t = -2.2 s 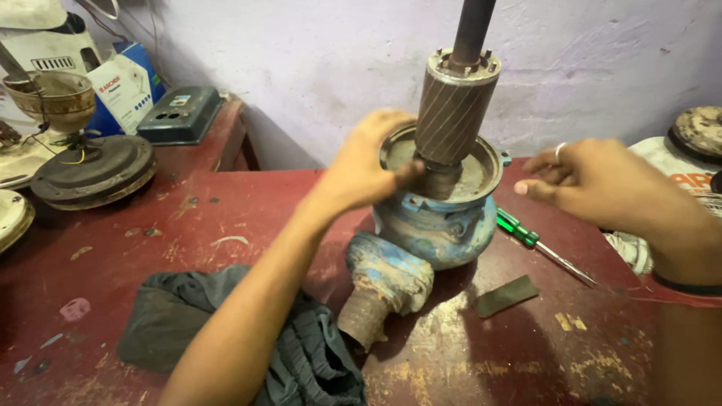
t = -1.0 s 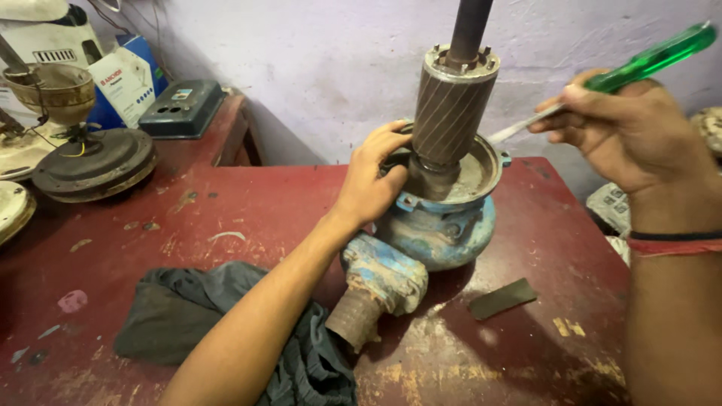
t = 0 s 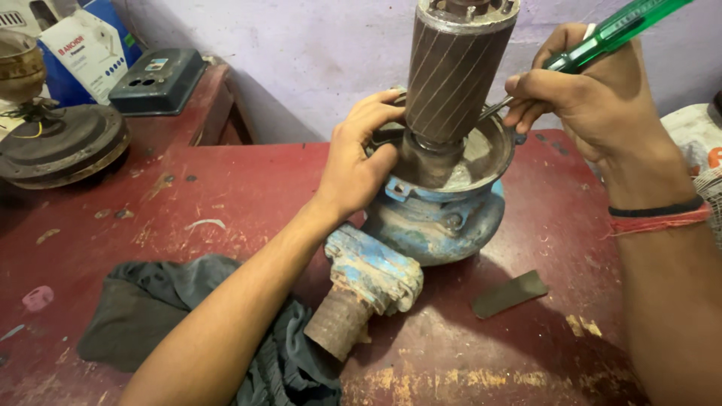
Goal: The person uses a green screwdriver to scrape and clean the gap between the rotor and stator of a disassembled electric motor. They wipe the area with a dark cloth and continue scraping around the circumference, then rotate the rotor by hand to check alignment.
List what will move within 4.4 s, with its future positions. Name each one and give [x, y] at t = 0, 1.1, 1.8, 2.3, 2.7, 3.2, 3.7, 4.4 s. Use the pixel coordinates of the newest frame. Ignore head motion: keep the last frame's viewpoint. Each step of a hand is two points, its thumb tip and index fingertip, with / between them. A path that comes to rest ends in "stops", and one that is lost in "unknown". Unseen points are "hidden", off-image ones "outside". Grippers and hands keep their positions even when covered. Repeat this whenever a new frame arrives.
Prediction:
green-handled screwdriver: [566, 63] [557, 137] [481, 186] [476, 181] [460, 183] [456, 199] [453, 207] [450, 195]
left hand: [387, 151]/[407, 113] [389, 152]/[410, 117] [386, 150]/[410, 115] [393, 149]/[406, 116] [405, 139]/[414, 120] [389, 124]/[410, 114] [380, 132]/[402, 131] [397, 138]/[407, 104]
right hand: [516, 78]/[537, 81] [497, 142]/[484, 140] [450, 183]/[451, 159] [448, 176]/[453, 162] [439, 188]/[439, 162] [437, 212]/[425, 173] [443, 229]/[412, 182] [447, 214]/[446, 186]

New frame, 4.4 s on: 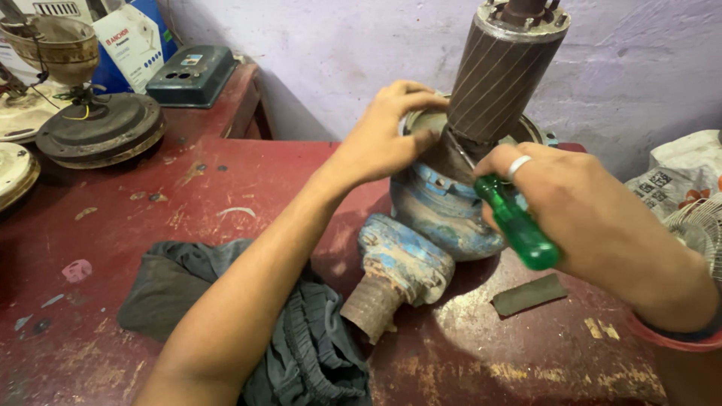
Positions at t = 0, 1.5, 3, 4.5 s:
green-handled screwdriver: [492, 189] [485, 183] [516, 162] [527, 171]
left hand: [433, 137]/[444, 105] [433, 142]/[448, 115] [441, 143]/[452, 118] [433, 138]/[449, 123]
right hand: [485, 208]/[484, 182] [474, 190]/[499, 190] [490, 172]/[505, 159] [503, 184]/[506, 156]

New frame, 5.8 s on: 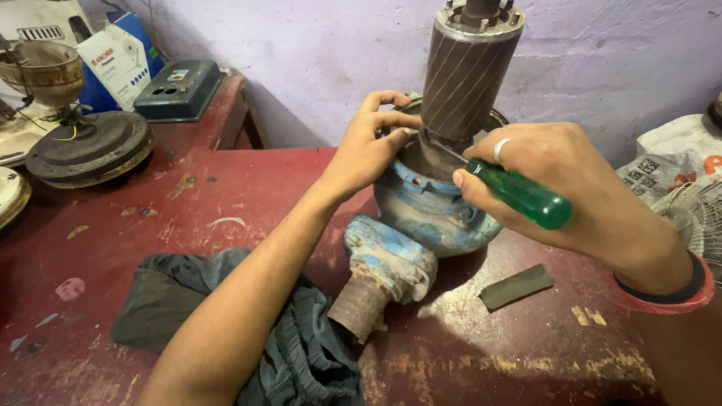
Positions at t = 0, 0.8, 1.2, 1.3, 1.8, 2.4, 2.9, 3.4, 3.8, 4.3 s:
green-handled screwdriver: [482, 169] [476, 175] [478, 167] [472, 165] [513, 154] [526, 143] [564, 131] [570, 124] [574, 114] [563, 118]
left hand: [406, 133]/[421, 125] [408, 136]/[423, 121] [407, 136]/[422, 122] [407, 136]/[422, 122] [408, 136]/[423, 123] [407, 133]/[422, 123] [406, 130]/[423, 120] [408, 132]/[423, 122] [412, 139]/[423, 122] [423, 142]/[423, 135]
right hand: [460, 177]/[470, 163] [462, 189]/[470, 165] [460, 180]/[466, 158] [453, 176]/[462, 158] [494, 163]/[491, 155] [500, 155]/[492, 141] [525, 141]/[518, 138] [548, 137]/[535, 133] [565, 130]/[542, 121] [549, 139]/[542, 123]

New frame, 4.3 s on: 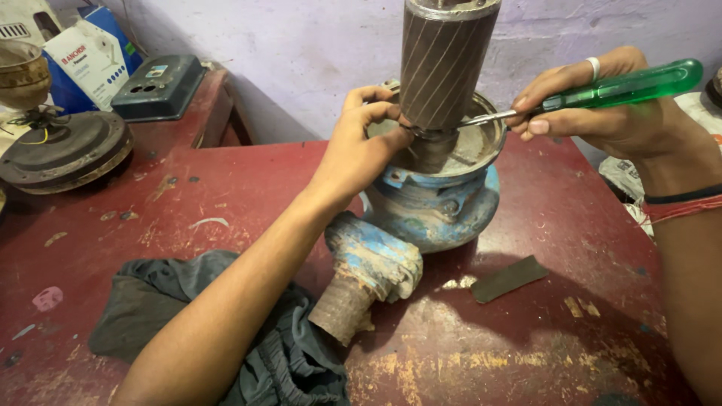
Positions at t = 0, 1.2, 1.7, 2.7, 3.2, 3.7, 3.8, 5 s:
green-handled screwdriver: [553, 104] [557, 87] [541, 100] [547, 101] [545, 131] [525, 172] [519, 174] [512, 166]
right hand: [539, 126]/[531, 110] [517, 95]/[538, 99] [503, 102]/[521, 108] [506, 105]/[525, 109] [499, 116]/[521, 126] [477, 151]/[488, 149] [477, 151]/[485, 150] [470, 150]/[481, 151]

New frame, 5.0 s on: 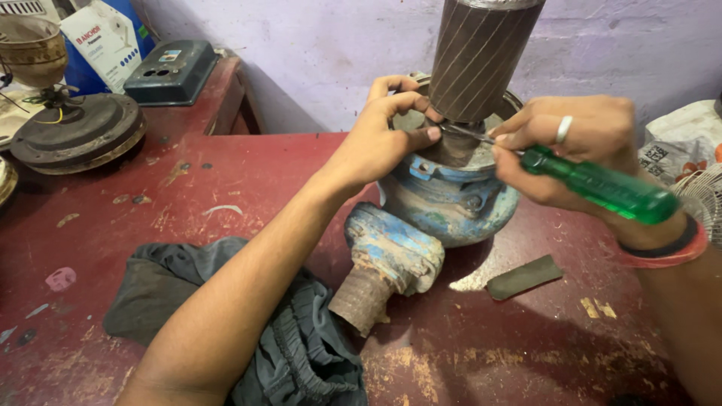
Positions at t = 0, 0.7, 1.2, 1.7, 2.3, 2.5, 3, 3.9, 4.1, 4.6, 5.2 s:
green-handled screwdriver: [539, 160] [582, 105] [603, 96] [594, 104] [578, 128] [553, 146] [569, 140] [597, 108] [588, 108] [583, 84] [584, 85]
left hand: [437, 135]/[432, 124] [436, 135]/[437, 123] [421, 128]/[407, 103] [444, 129]/[437, 128] [363, 81]/[365, 36] [392, 110]/[388, 90] [422, 132]/[421, 110] [396, 77]/[389, 101] [373, 89]/[373, 58] [408, 121]/[418, 104] [408, 121]/[427, 111]
right hand: [496, 142]/[508, 144] [532, 108]/[536, 120] [557, 100]/[568, 116] [547, 107]/[554, 120] [531, 117]/[534, 121] [509, 138]/[515, 135] [514, 139]/[523, 133] [543, 124]/[548, 119] [540, 123]/[544, 116] [539, 95]/[546, 105] [529, 102]/[551, 109]

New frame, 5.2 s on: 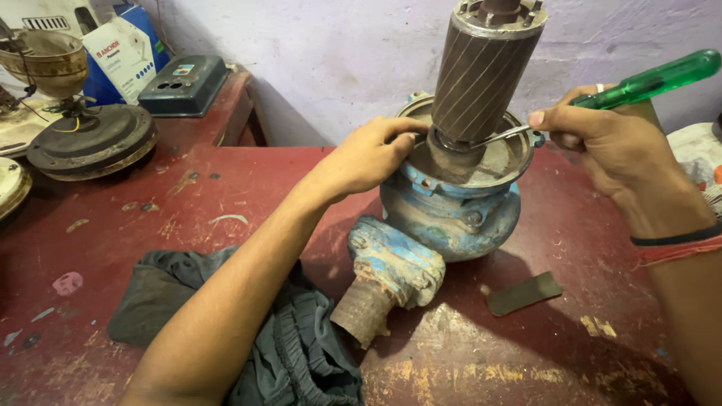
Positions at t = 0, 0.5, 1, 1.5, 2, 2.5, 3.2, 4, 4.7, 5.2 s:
green-handled screwdriver: [585, 106] [573, 117] [596, 106] [583, 121] [547, 193] [553, 184] outside [564, 244] [577, 251] [577, 251]
dark sandpaper strip: [525, 293] [525, 293] [525, 293] [525, 293] [525, 293] [525, 293] [525, 293] [525, 293] [543, 232] [526, 135]
left hand: [414, 137]/[432, 127] [414, 137]/[433, 127] [414, 138]/[434, 126] [412, 140]/[434, 129] [415, 139]/[433, 129] [416, 139]/[433, 130] [410, 141]/[433, 129] [404, 132]/[425, 129] [405, 127]/[423, 129] [402, 132]/[419, 135]
right hand: [532, 121]/[554, 129] [528, 121]/[543, 129] [535, 119]/[547, 132] [531, 123]/[541, 138] [503, 161]/[517, 169] [508, 156]/[523, 166] [674, 99]/[665, 100] [561, 251]/[550, 228] [558, 240]/[549, 237] [527, 135]/[533, 131]

